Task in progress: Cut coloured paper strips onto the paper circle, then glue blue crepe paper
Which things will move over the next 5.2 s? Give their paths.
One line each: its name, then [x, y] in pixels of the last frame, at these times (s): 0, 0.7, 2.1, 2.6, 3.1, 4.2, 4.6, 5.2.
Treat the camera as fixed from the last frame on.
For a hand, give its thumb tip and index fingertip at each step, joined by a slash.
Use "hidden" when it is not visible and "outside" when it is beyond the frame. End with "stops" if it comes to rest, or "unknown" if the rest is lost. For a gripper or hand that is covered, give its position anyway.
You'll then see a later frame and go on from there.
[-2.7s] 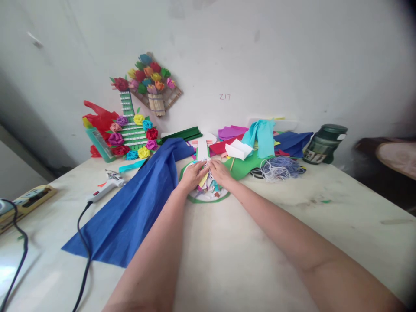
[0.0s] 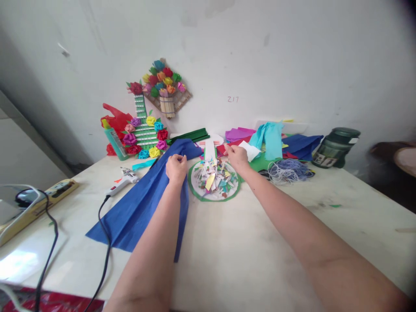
large blue crepe paper sheet: [147, 201] [164, 196] [189, 182] [192, 182] [195, 169] [222, 174] [226, 181] [221, 192]
left hand: [184, 157]/[184, 160] [163, 160]/[162, 160] [165, 166]/[160, 171] [174, 178]/[171, 181] [175, 153]/[176, 147] [200, 146]/[196, 140] [200, 156]/[202, 151] [197, 144]/[198, 138]
right hand: [226, 147]/[225, 152] [181, 193]/[183, 191] [203, 141]/[191, 137] [197, 137]/[191, 134] [210, 129]/[204, 120] [250, 155]/[249, 148] [245, 137]/[237, 146] [227, 150]/[225, 150]

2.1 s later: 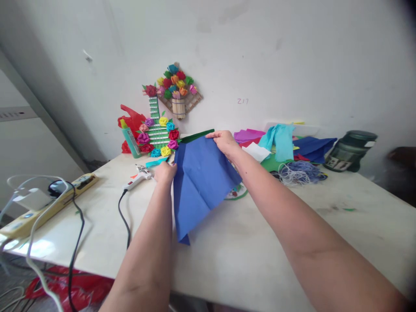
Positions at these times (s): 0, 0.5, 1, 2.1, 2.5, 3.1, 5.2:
large blue crepe paper sheet: [202, 179] [204, 180] [208, 167] [233, 173] [237, 180] [232, 190] [227, 180]
left hand: [178, 164]/[172, 168] [185, 176]/[182, 178] [188, 152]/[189, 146] [212, 146]/[207, 140] [212, 155]/[213, 150] [210, 143]/[210, 138] unknown
right hand: [216, 141]/[204, 137] [210, 137]/[204, 134] [223, 130]/[218, 120] [261, 156]/[259, 149] [256, 138]/[248, 146] [239, 150]/[236, 150] [252, 146]/[254, 143]

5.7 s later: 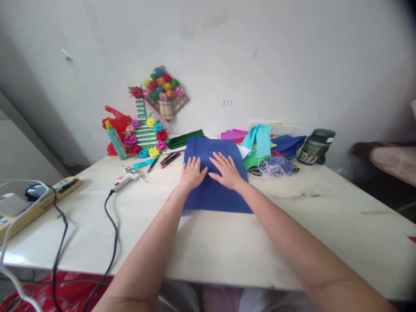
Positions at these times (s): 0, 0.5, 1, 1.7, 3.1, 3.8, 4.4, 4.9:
left hand: [208, 168]/[200, 159] [194, 169]/[189, 164] [191, 174]/[187, 169] [208, 169]/[194, 161] [217, 189]/[194, 166] unknown
right hand: [210, 174]/[210, 159] [215, 187]/[215, 166] unknown

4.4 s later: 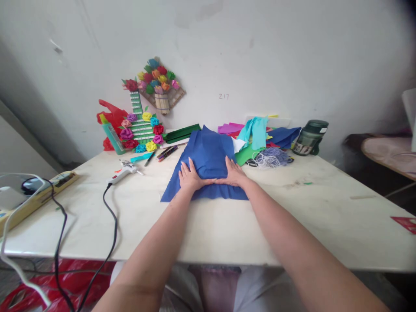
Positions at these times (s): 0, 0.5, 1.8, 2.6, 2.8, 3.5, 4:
right hand: [215, 182]/[227, 157] [216, 182]/[226, 157] [218, 179]/[227, 159] [218, 170]/[226, 155] [223, 164]/[229, 152] [236, 163]/[241, 158] [237, 160]/[240, 157]

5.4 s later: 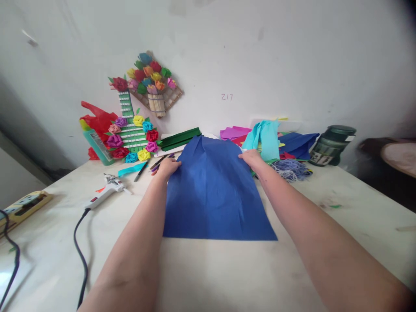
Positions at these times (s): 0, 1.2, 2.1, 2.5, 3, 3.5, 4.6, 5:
left hand: [181, 163]/[179, 166] [188, 151]/[180, 147] [210, 183]/[200, 168] [223, 194]/[205, 171] [226, 198]/[204, 170] unknown

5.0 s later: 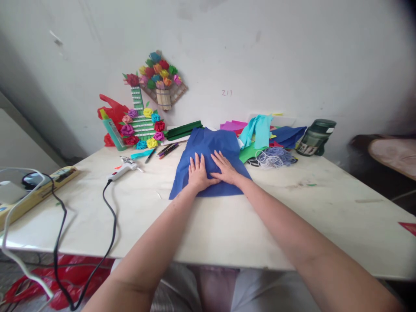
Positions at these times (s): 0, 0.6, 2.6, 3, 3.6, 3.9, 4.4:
small white paper strip: [159, 196] [159, 196] hidden hidden [206, 161] [211, 158] [218, 149]
left hand: [218, 180]/[202, 155] [207, 176]/[201, 157] [161, 158]/[162, 161] unknown
right hand: [211, 174]/[211, 155] [211, 177]/[211, 156] [158, 195]/[162, 191] [165, 189]/[166, 191] [209, 164]/[210, 165] [214, 162]/[214, 163] [221, 153]/[221, 155]

